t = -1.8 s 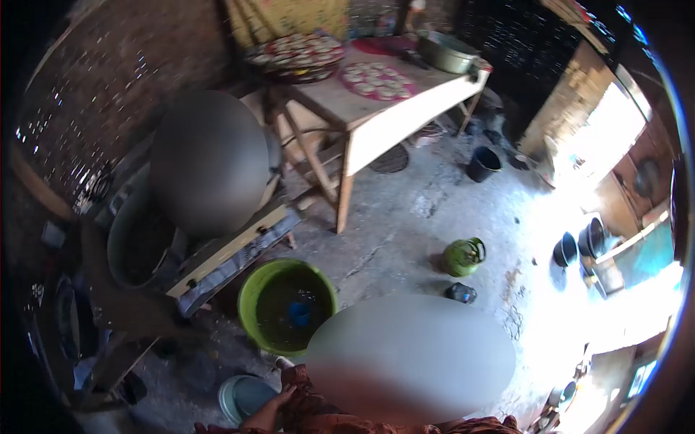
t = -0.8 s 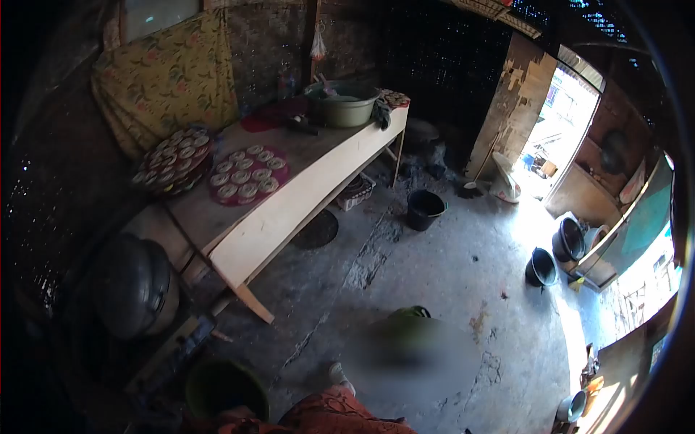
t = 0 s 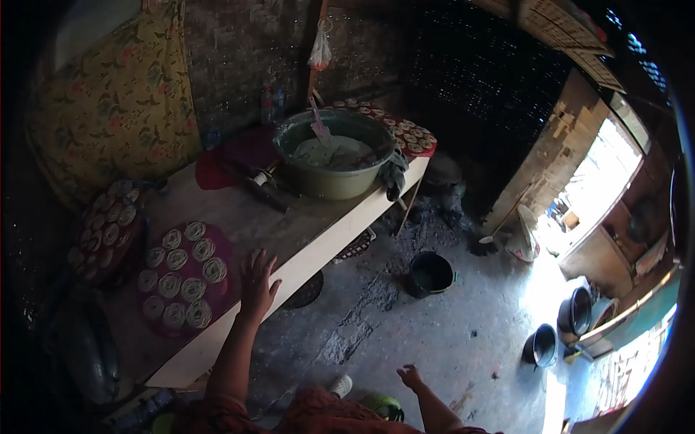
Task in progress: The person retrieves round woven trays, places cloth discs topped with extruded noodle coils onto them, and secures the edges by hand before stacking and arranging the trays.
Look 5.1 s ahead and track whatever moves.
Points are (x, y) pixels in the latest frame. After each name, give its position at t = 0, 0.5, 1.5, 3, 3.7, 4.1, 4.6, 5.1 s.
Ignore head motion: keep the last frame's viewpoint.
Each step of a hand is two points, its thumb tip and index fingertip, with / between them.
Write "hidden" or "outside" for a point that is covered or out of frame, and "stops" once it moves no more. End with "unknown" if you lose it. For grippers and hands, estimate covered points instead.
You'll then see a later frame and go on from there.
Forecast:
large round woven lattice tray: (301, 288) (301, 288) (301, 288) (355, 368) outside (166, 344) (136, 248) (146, 182)
round woven tray with cord handles: hidden hidden (346, 246) (361, 318) (263, 122) (235, 105) (228, 139) (226, 146)
stack of dark woven trays: (354, 243) (353, 244) (350, 245) (366, 327) (248, 164) (228, 132) (233, 162) (236, 172)
left hand: (278, 282)/(274, 261) (287, 271)/(269, 251) (328, 312)/(323, 315) (390, 370)/(379, 377) outside outside (166, 346)/(144, 346) (146, 260)/(124, 266)
right hand: (395, 373)/(404, 368) (380, 253)/(384, 253) (341, 247)/(337, 241) (388, 277)/(386, 282) (328, 125)/(322, 123) (262, 101)/(263, 104) (258, 124)/(262, 123) (255, 134)/(259, 133)

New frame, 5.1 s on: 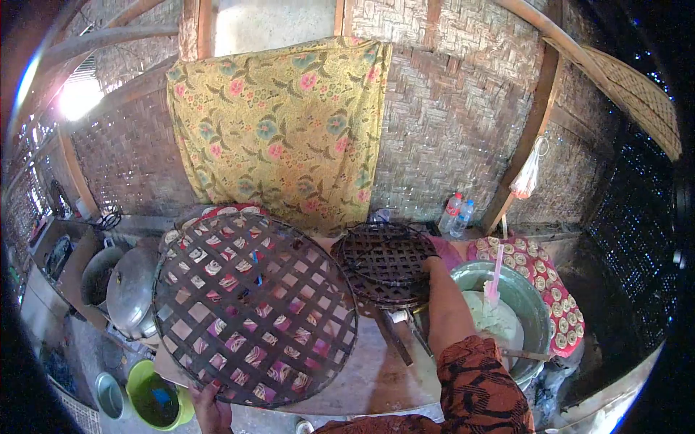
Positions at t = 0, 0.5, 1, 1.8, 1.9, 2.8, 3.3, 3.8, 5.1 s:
large round woven lattice tray: (255, 309) (281, 280) (351, 272) (370, 275) stops
round woven tray with cord handles: (388, 254) (395, 242) (448, 161) (397, 255) (372, 285) (354, 338) (313, 329) (346, 318) (187, 361)
left hand: (216, 384)/(194, 357) (245, 344)/(229, 319) (317, 309)/(306, 290) (298, 317)/(290, 298) (244, 322)/(238, 311) (254, 333)/(251, 333) (289, 317)/(281, 314) (244, 278)/(248, 284) (151, 390)/(157, 382)
right hand: (425, 260)/(429, 260) (428, 248)/(431, 249) (486, 182)/(490, 185) (482, 284)/(483, 274) (453, 315)/(458, 307) (412, 389)/(424, 382) (389, 377)/(402, 369) (408, 373)/(421, 366) (217, 357)/(201, 345)

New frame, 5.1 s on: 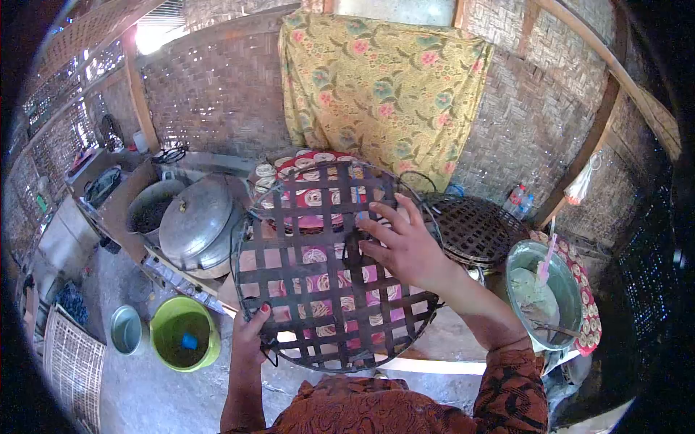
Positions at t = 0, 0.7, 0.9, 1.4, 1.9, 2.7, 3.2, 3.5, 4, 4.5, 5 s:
round woven tray with cord handles: (338, 266) (238, 302) (199, 326) (159, 393) (248, 398) (303, 374) (321, 364) (327, 358) (364, 330) (382, 293) (376, 293)
purple cloth disc with noodle coils: (342, 291) (342, 291) (342, 291) (342, 291) (341, 293) (331, 291) (311, 348) (321, 358) (364, 329) (385, 289) (381, 289)
left hand: (266, 306)/(270, 298) (169, 336)/(176, 330) (135, 357)/(140, 354) (107, 422)/(111, 421) (179, 395)/(187, 394) (235, 356)/(244, 358) (247, 333)/(266, 342) (248, 335)/(270, 343) (282, 315)/(307, 321) (331, 279)/(323, 289) (237, 268)/(230, 272)
right hand: (382, 258)/(366, 246) (449, 227)/(451, 230) (395, 282)/(394, 281) (303, 352)/(305, 342) (308, 337)/(308, 331) (307, 331)/(307, 325) (301, 410)/(301, 401) (298, 425)/(297, 416) (448, 364)/(425, 353) (445, 310)/(432, 309) (468, 328)/(474, 328)

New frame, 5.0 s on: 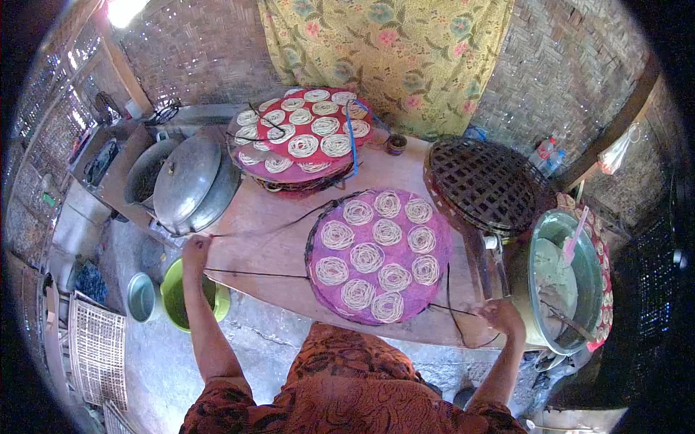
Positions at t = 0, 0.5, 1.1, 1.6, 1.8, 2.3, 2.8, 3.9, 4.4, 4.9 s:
small blue cup: (395, 149) (395, 149) (395, 149) (395, 149) (395, 149) (403, 154) (323, 216) stops
small red cup: hidden hidden hidden hidden hidden (404, 150) (323, 211) (329, 301) stops
small brown cup: (396, 142) (396, 142) (396, 142) (396, 142) (396, 142) (408, 150) (328, 208) (331, 299) (373, 269) (445, 244)
left hand: (212, 238)/(207, 242) (308, 296)/(302, 296) (317, 302)/(314, 301) (315, 306)/(309, 306) (289, 278)/(286, 277) (290, 275)/(284, 276) (287, 274)/(282, 273) (289, 278)/(285, 276) (290, 280)/(286, 277) (319, 324)/(317, 291)
right hand: (475, 315)/(483, 314) (457, 246)/(461, 245) (440, 229)/(447, 232) (439, 216)/(445, 217) (417, 168)/(421, 170) (411, 155)/(410, 157) (337, 204)/(341, 199) (340, 293)/(343, 287) (384, 270)/(386, 266) (454, 244)/(457, 244)

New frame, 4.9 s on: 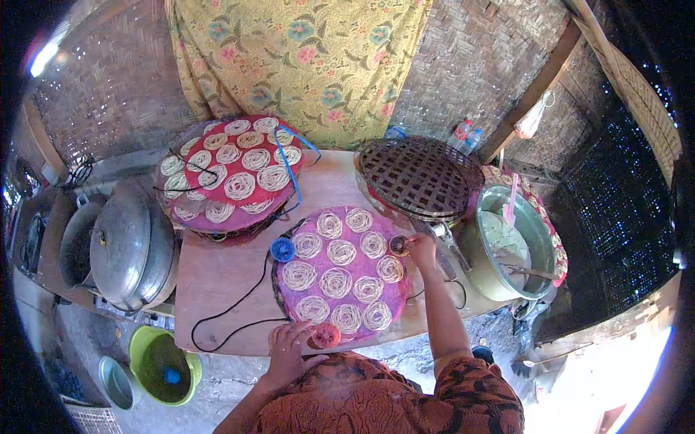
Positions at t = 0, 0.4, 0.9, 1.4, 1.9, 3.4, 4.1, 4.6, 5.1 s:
large round woven lattice tray: (416, 177) (417, 176) (421, 148) (350, 249) (343, 275) (338, 270) (338, 270) (338, 270) hidden
left hand: (325, 358)/(312, 330) (325, 351)/(309, 326) (303, 338)/(290, 317) (201, 223)/(246, 201) (269, 278)/(258, 260) (232, 367)/(213, 356) outside outside unknown
right hand: (408, 242)/(410, 241) (443, 205)/(451, 218) (470, 167)/(467, 165) (457, 303)/(450, 288) (417, 328)/(408, 316) (298, 363)/(291, 355) (219, 418)/(217, 415) (225, 395)/(225, 389) (95, 416)/(96, 416)

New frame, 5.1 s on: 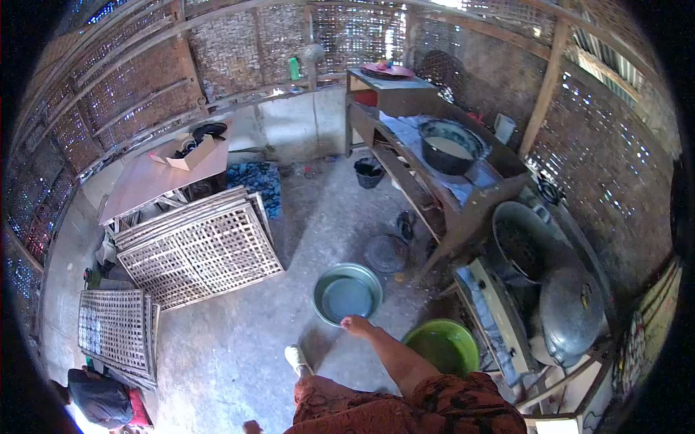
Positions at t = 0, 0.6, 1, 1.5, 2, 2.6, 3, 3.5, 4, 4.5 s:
left hand: (266, 418)/(264, 419) (206, 305)/(208, 308) (263, 226)/(262, 230) (298, 154)/(298, 157) (350, 69)/(351, 68) (384, 55)/(385, 52) (390, 57)/(393, 54) (394, 118)/(404, 117) (460, 185)/(472, 184) (477, 201)/(482, 205)
right hand: (346, 325)/(346, 326) (365, 290)/(366, 293) (360, 237)/(363, 241) (362, 195)/(365, 198) (354, 201)/(359, 200) (382, 147)/(379, 152) (304, 166)/(304, 169) (293, 178)/(292, 181) (297, 216)/(295, 218) (350, 269)/(348, 272)

